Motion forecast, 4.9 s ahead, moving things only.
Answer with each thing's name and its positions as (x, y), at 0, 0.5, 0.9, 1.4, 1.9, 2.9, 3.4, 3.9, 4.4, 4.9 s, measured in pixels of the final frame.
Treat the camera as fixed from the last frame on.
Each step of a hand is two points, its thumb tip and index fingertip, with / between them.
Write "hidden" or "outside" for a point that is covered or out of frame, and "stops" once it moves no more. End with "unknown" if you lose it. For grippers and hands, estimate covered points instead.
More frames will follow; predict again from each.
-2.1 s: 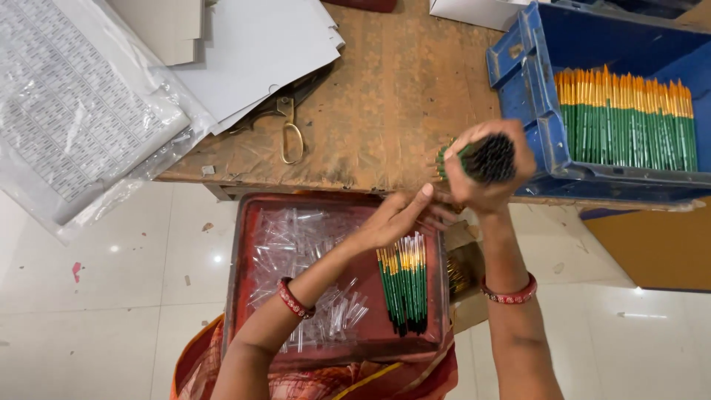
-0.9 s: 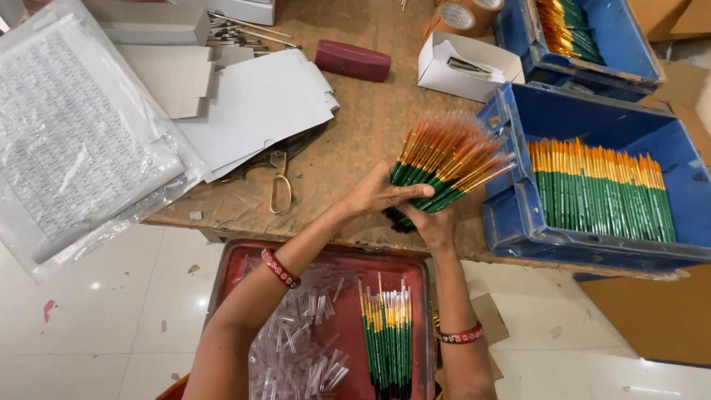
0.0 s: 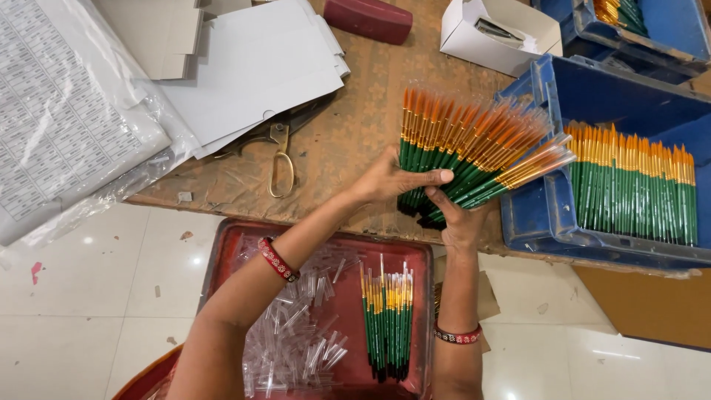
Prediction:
bunch of capped green paintbrushes: (469, 156) (481, 151) (478, 154) (461, 155) (460, 155) (456, 146) (427, 131) (438, 142) (441, 141) (447, 140)
left hand: (446, 178)/(444, 170) (448, 169)/(432, 188) (447, 175)/(438, 182) (447, 188)/(447, 164) (447, 172)/(444, 145) (445, 172)/(442, 146) (455, 195)/(451, 143) (442, 185)/(444, 150) (436, 186)/(438, 141) (435, 187)/(428, 135)
right hand: (430, 188)/(457, 165) (436, 186)/(466, 164) (436, 187)/(469, 164) (427, 187)/(448, 171) (440, 179)/(464, 160) (436, 177)/(457, 161) (409, 172)/(453, 150) (402, 184)/(449, 162) (400, 185)/(456, 162) (401, 186)/(462, 167)

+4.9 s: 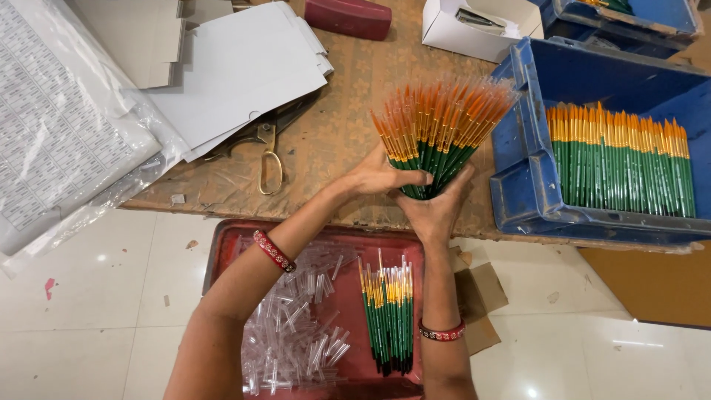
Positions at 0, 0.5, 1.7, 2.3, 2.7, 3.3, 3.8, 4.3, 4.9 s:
bunch of capped green paintbrushes: (435, 137) (437, 135) (514, 321) (459, 334) (458, 321) stops
bunch of orange-tipped green paintbrushes: hidden hidden hidden hidden hidden hidden (590, 163) (594, 138) (647, 72)
left hand: (425, 182)/(416, 133) (423, 184)/(424, 145) (446, 217)/(431, 187) (439, 218)/(413, 201) (461, 214)/(445, 192) (483, 218)/(483, 192) (482, 213)/(469, 190) (474, 203)/(463, 181) outside/(446, 380)
right hand: (392, 184)/(450, 161) (393, 186)/(447, 160) (470, 328)/(483, 326) (425, 341)/(445, 361) (415, 328)/(421, 328) (614, 204)/(651, 200) (566, 184)/(597, 183) (568, 157)/(597, 150) (636, 100)/(679, 69)

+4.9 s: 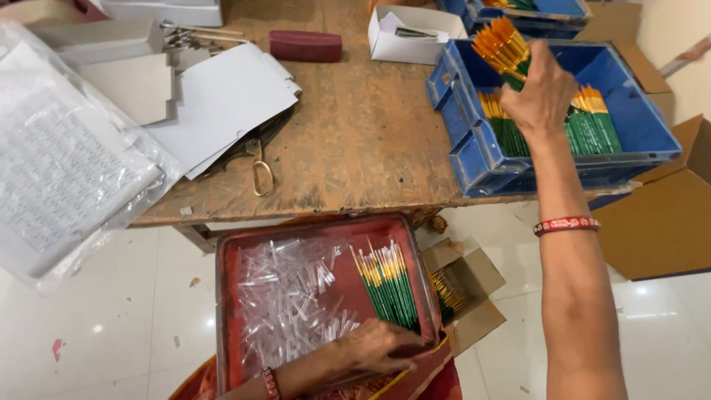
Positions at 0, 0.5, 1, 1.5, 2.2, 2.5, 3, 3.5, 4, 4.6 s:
bunch of orange-tipped green paintbrushes: (511, 58) (431, 116) (415, 181) (386, 282) (380, 285) (378, 286) (378, 287) (391, 280) (424, 286) (450, 287)
left hand: (412, 359)/(420, 339) (396, 376)/(407, 359) (396, 334)/(396, 324) (395, 293)/(391, 275) (389, 290)/(386, 276) (384, 292)/(382, 278) (385, 294)/(382, 276) (388, 288)/(397, 284) (366, 267)/(366, 241) (355, 261)/(349, 262)
right hand: (511, 79)/(530, 52) (393, 127)/(408, 109) (382, 210)/(390, 217) (368, 330)/(367, 309) (360, 330)/(365, 303) (361, 334)/(367, 317) (360, 330)/(368, 304) (369, 327)/(373, 311) (389, 313)/(391, 307) (415, 297)/(420, 288)

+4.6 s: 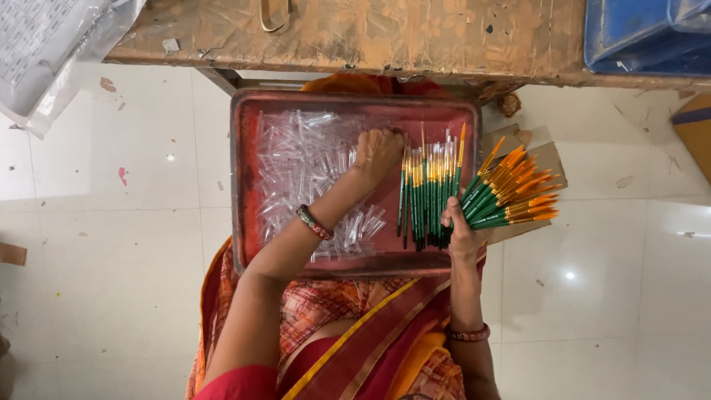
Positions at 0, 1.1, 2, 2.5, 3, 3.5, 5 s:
bunch of orange-tipped green paintbrushes: (500, 198) (471, 219) (492, 199) (491, 208) (484, 220) (468, 195) (476, 195)
clear plastic brush cap: hidden hidden hidden (407, 150) (416, 126) hidden hidden
left hand: (392, 145)/(385, 144) (413, 165)/(419, 171) (367, 162)/(356, 160) (406, 158)/(409, 155) (408, 132)/(423, 132) (405, 170)/(406, 157) (373, 144)/(358, 147)
right hand: (453, 200)/(462, 191) (420, 223)/(432, 210) (443, 212)/(459, 202) (436, 225)/(443, 212) (425, 232)/(434, 218) (436, 212)/(443, 214) (442, 198)/(458, 190)

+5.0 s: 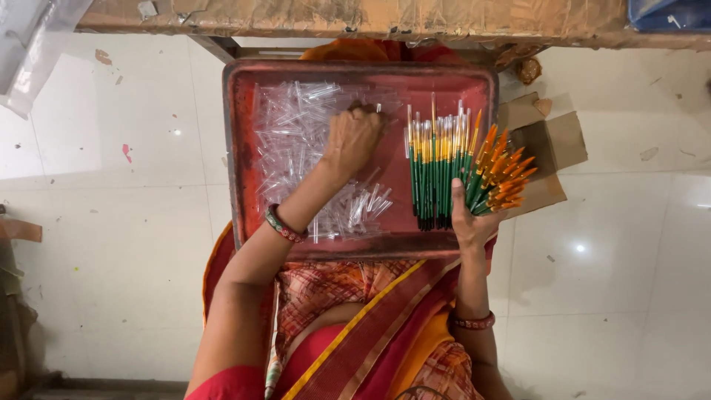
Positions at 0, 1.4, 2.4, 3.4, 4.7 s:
bunch of orange-tipped green paintbrushes: (495, 178) (501, 206) (499, 210) (490, 183) (470, 208)
left hand: (384, 123)/(368, 126) (430, 135)/(447, 138) (423, 125)/(442, 126) (381, 178)/(361, 176) (416, 131)/(418, 126)
right hand: (458, 182)/(475, 173) (437, 216)/(442, 205) (440, 219)/(443, 210) (446, 188)/(457, 183) (431, 203)/(439, 199)

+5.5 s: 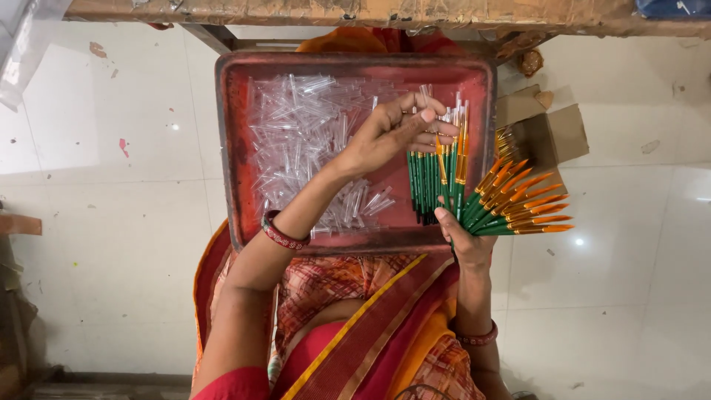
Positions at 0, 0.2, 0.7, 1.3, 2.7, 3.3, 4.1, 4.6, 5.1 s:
bunch of orange-tipped green paintbrushes: (505, 203) (504, 198) (448, 161) (508, 172) (443, 184) (492, 197) (484, 164) (498, 186) (493, 191)
clear plastic brush cap: (428, 109) (441, 156) hidden hidden hidden hidden hidden hidden hidden
clear plastic brush cap: hidden hidden hidden hidden hidden hidden hidden (431, 128) (436, 152)
left hand: (423, 116)/(442, 113) (433, 141)/(443, 146) (378, 187)/(378, 181) (375, 173)/(374, 173) (412, 146)/(419, 134) (406, 113)/(424, 111) (398, 178)/(388, 172) (426, 137)/(439, 127) (434, 143)/(437, 155)
right hand: (443, 209)/(450, 203) (440, 206)/(446, 200) (450, 180)/(463, 171) (450, 187)/(455, 179) (438, 191)/(449, 187) (435, 211)/(438, 200) (449, 179)/(459, 180) (439, 204)/(442, 197) (435, 202)/(439, 196)

